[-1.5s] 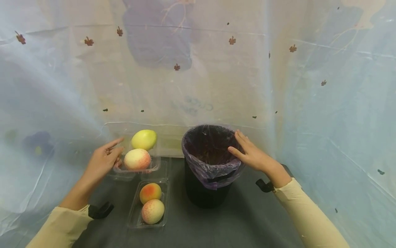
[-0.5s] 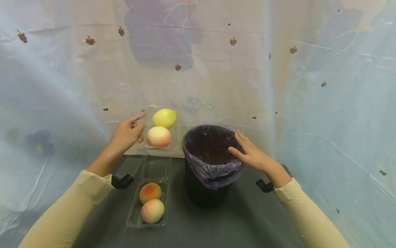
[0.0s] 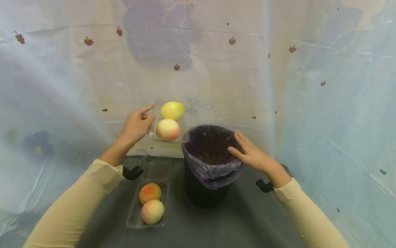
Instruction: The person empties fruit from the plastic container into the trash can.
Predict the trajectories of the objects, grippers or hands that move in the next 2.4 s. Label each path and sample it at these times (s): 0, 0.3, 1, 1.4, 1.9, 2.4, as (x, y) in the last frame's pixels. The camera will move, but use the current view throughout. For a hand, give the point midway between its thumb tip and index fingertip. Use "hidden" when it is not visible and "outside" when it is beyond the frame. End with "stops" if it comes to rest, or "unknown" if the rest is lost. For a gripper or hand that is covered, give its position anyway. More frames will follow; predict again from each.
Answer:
clear plastic container: (168, 123) (177, 122) (193, 126) (199, 127) (201, 129) (205, 131)
yellow lemon: (173, 111) (180, 109) (196, 114) (202, 116) (207, 119) (210, 124)
pale peach: (168, 130) (177, 129) (193, 136) (197, 138) (200, 140) (203, 144)
left hand: (152, 109) (161, 107) (178, 109) (186, 111) (192, 114) (196, 117)

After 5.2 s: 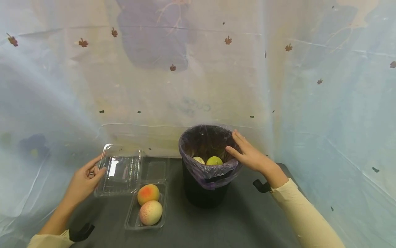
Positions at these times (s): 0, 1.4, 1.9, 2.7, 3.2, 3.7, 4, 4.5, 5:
clear plastic container: (119, 171) (102, 202) (101, 202) (98, 205) stops
left hand: (102, 162) (91, 187) (90, 189) (83, 194) (95, 188) (117, 189) (123, 194) (129, 204) (132, 206)

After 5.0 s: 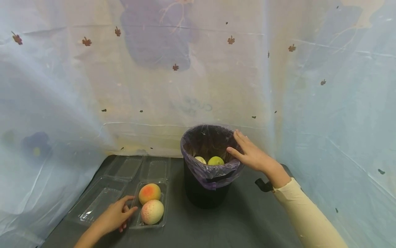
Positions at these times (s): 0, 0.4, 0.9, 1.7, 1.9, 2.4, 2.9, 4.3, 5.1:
clear plastic container: (149, 205) (150, 205) (150, 203) (145, 191) (145, 181) (153, 152) (164, 136) (190, 122) (195, 124)
orange-red peach: (150, 193) (150, 193) (153, 191) (151, 179) (151, 168) (157, 140) (168, 123) (191, 113) (200, 116)
speckled cream-pink peach: (152, 212) (153, 211) (153, 211) (148, 199) (149, 189) (157, 159) (169, 142) (193, 133) (197, 136)
left hand: (134, 205) (136, 202) (136, 198) (127, 184) (127, 174) (132, 146) (144, 127) (172, 112) (181, 114)

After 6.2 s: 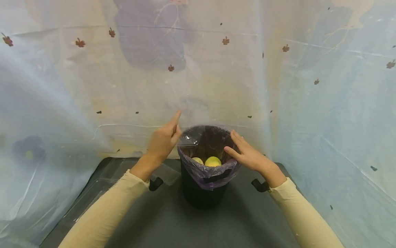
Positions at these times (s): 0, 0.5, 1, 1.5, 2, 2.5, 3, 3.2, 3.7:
clear plastic container: (193, 124) (172, 125) (161, 139) (154, 155) (150, 177) (145, 193) (142, 203) (140, 205) (139, 207)
left hand: (176, 118) (150, 120) (140, 134) (135, 152) (133, 171) (129, 187) (129, 197) (126, 200) (120, 203)

